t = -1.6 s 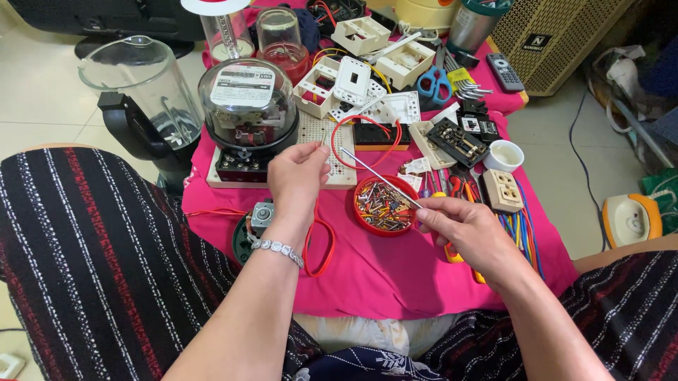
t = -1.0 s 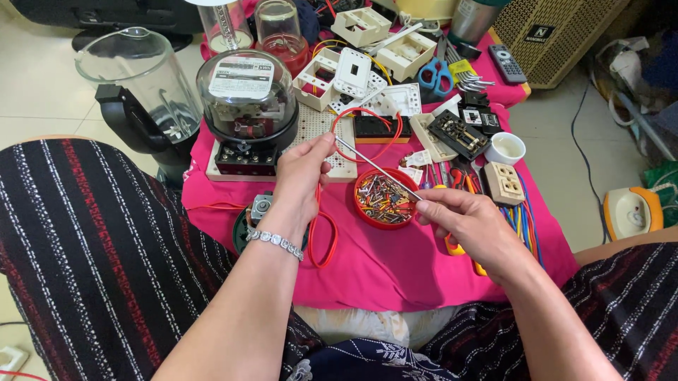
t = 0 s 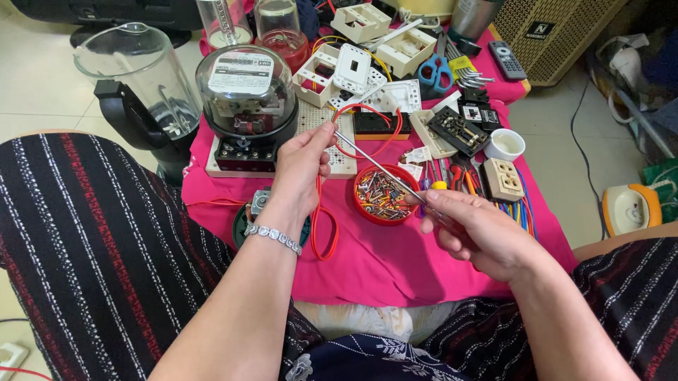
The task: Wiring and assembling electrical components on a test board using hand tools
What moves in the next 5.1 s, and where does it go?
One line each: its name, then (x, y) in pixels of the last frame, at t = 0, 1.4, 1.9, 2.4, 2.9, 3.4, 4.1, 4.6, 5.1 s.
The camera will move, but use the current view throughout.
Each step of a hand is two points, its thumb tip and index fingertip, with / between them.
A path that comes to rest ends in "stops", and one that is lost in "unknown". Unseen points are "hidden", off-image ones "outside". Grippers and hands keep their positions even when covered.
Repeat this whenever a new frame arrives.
left hand: (330, 124)/(334, 127) (342, 130)/(342, 133) (347, 136)/(347, 139) (350, 135)/(350, 141) (353, 136)/(351, 140) (356, 138)/(353, 141) (358, 140)/(354, 142) (358, 142)/(353, 144) (352, 139)/(350, 143)
right hand: (429, 189)/(412, 194) (426, 199)/(414, 222) (424, 208)/(415, 213) (423, 211)/(421, 207) (422, 210)/(422, 209) (419, 211)/(419, 211) (419, 209)/(413, 213) (423, 203)/(413, 213) (420, 200)/(409, 216)

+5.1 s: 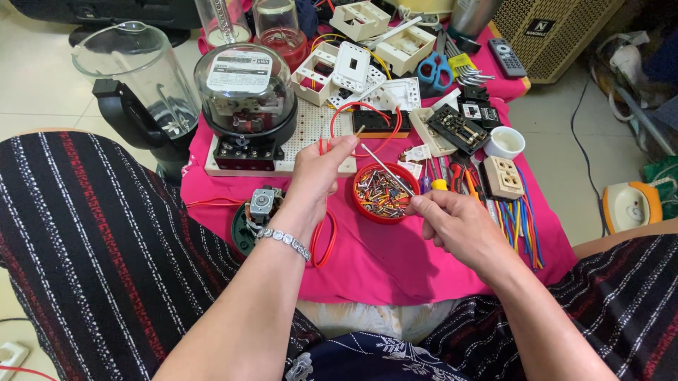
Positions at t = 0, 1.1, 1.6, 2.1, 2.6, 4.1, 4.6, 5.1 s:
long screwdriver with red handle: (420, 201) (466, 176) (465, 160) (415, 163) (364, 199) (428, 193) (444, 183) (438, 183)
long red wire with stripped ends: (329, 216) (330, 234) (324, 219) (316, 202) (307, 205) (286, 200) stops
white two-pin plug with red lead: (382, 98) (382, 98) (382, 98) (382, 98) (382, 98) (328, 99) (381, 156) (401, 192)
left hand: (353, 141)/(351, 144) (370, 158)/(337, 142) (320, 142)/(322, 124) (264, 87)/(270, 77) (283, 99)/(283, 84) (354, 119)/(355, 96) (378, 168)/(386, 147) (393, 197)/(408, 180)
right hand: (420, 201)/(410, 217) (440, 176)/(443, 188) (444, 161)/(445, 164) (383, 172)/(378, 175) (341, 202)/(337, 211) (414, 207)/(415, 196) (428, 173)/(425, 170) (409, 181)/(406, 175)

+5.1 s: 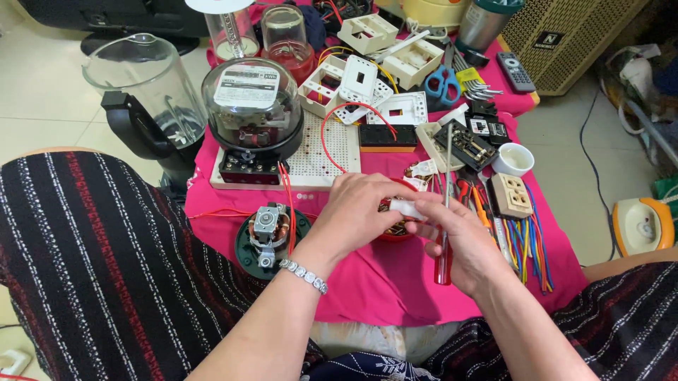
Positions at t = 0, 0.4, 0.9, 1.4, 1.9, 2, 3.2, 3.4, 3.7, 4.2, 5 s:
long screwdriver with red handle: (446, 203) (449, 183) (445, 219) (429, 245) (423, 245) (422, 244) (435, 247) (436, 248) (433, 239) (441, 252) (426, 243)
white two-pin plug with red lead: (408, 208) (410, 184) (366, 163) (367, 168) (370, 164) (371, 163) (380, 172) (381, 170) (377, 167) (382, 175) (376, 176)
left hand: (400, 217)/(415, 199) (402, 206)/(398, 188) (365, 180)/(359, 160) (364, 182)/(361, 172) (367, 181)/(364, 166) (365, 181)/(365, 161) (371, 185)/(374, 172) (373, 184)/(375, 171) (368, 184)/(373, 167) (372, 188)/(378, 174) (370, 191)/(373, 177)
right hand: (417, 201)/(413, 193) (416, 206)/(428, 173) (454, 245)/(448, 212) (429, 264)/(420, 236) (438, 248)/(415, 233) (436, 247)/(415, 232) (438, 257)/(423, 251) (429, 257)/(429, 247) (433, 247)/(428, 243) (420, 218)/(411, 234) (408, 218)/(404, 221)

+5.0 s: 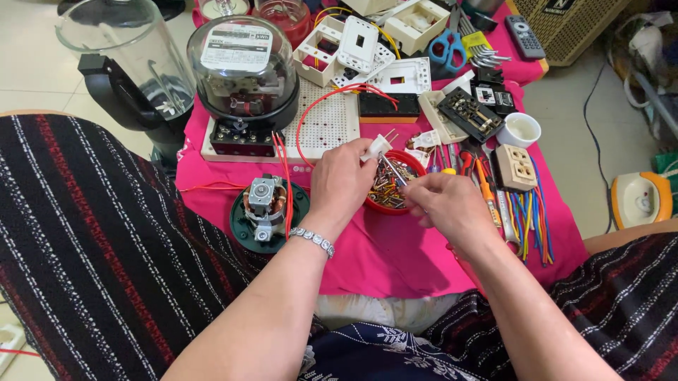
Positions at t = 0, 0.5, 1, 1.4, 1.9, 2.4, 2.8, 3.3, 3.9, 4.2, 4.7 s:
long screwdriver with red handle: (429, 217) (436, 225) (433, 215) (433, 210) (446, 222) (449, 230) (447, 225) (450, 192) stops
white two-pin plug with red lead: (378, 147) (380, 148) (380, 147) (382, 146) (380, 140) (382, 139) (386, 133) (382, 136) (394, 155) (386, 162) (379, 154)
left hand: (371, 163)/(374, 148) (374, 163)/(376, 148) (374, 163)/(376, 148) (373, 161)/(377, 144) (371, 157)/(374, 140) (381, 156)/(370, 136) (387, 147)/(383, 137) (392, 153)/(381, 140) (397, 176)/(392, 145) (387, 183)/(386, 165) (384, 172)/(383, 166)
right hand: (411, 191)/(407, 194) (405, 191)/(404, 191) (409, 181)/(402, 187) (402, 190)/(407, 189) (415, 198)/(418, 199) (422, 181)/(419, 184) (424, 175)/(420, 173) (452, 163)/(458, 141) (475, 168)/(471, 163) (505, 170)/(505, 175) (485, 182)/(497, 185)

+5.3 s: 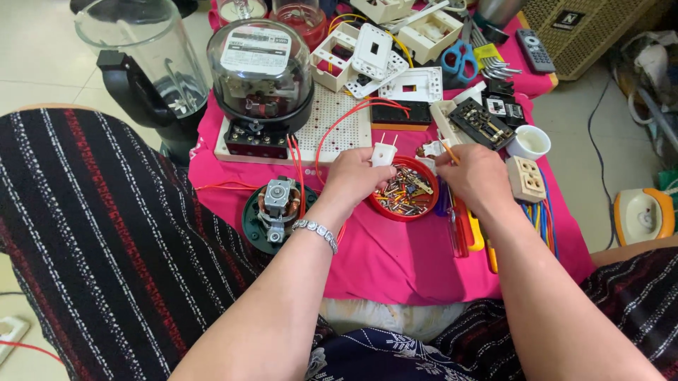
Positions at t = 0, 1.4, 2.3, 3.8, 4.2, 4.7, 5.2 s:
small orange screwdriver: (458, 162) (439, 155) (452, 126) (441, 143) (446, 142) (457, 187) (460, 184)
small white plastic switch part: (432, 148) (432, 148) (444, 121) (429, 135) stops
right hand: (446, 172)/(440, 167) (430, 157)/(430, 163) (440, 132)/(445, 121) (439, 163)/(444, 147) (436, 159)/(449, 152) (445, 204)/(446, 181) (422, 202)/(414, 171)

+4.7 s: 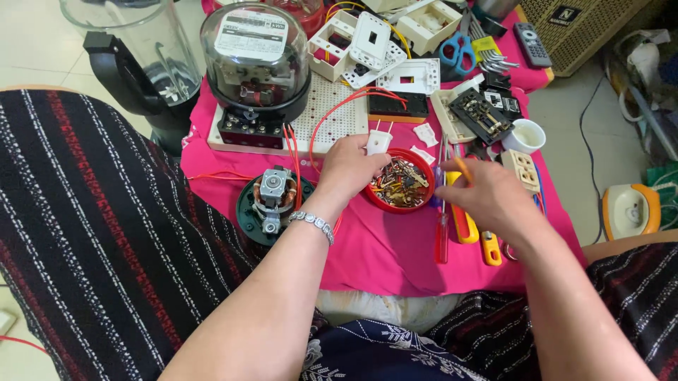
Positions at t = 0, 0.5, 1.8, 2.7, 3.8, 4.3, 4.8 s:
white two-pin plug with red lead: (378, 143) (385, 152) (374, 146) (389, 160) (387, 160) (390, 159) (378, 153)
small orange screwdriver: (466, 174) (419, 177) (399, 171) (399, 181) (397, 180) (403, 176) (447, 162)
left hand: (386, 161)/(380, 147) (392, 165)/(387, 147) (381, 162)/(372, 146) (380, 170)/(388, 161) (379, 173)/(383, 166) (383, 171)/(391, 160) (381, 173)/(375, 153)
right hand: (443, 197)/(443, 174) (420, 194)/(412, 164) (404, 183)/(396, 164) (404, 187)/(392, 173) (398, 186)/(385, 171) (411, 177)/(398, 173) (454, 169)/(450, 162)

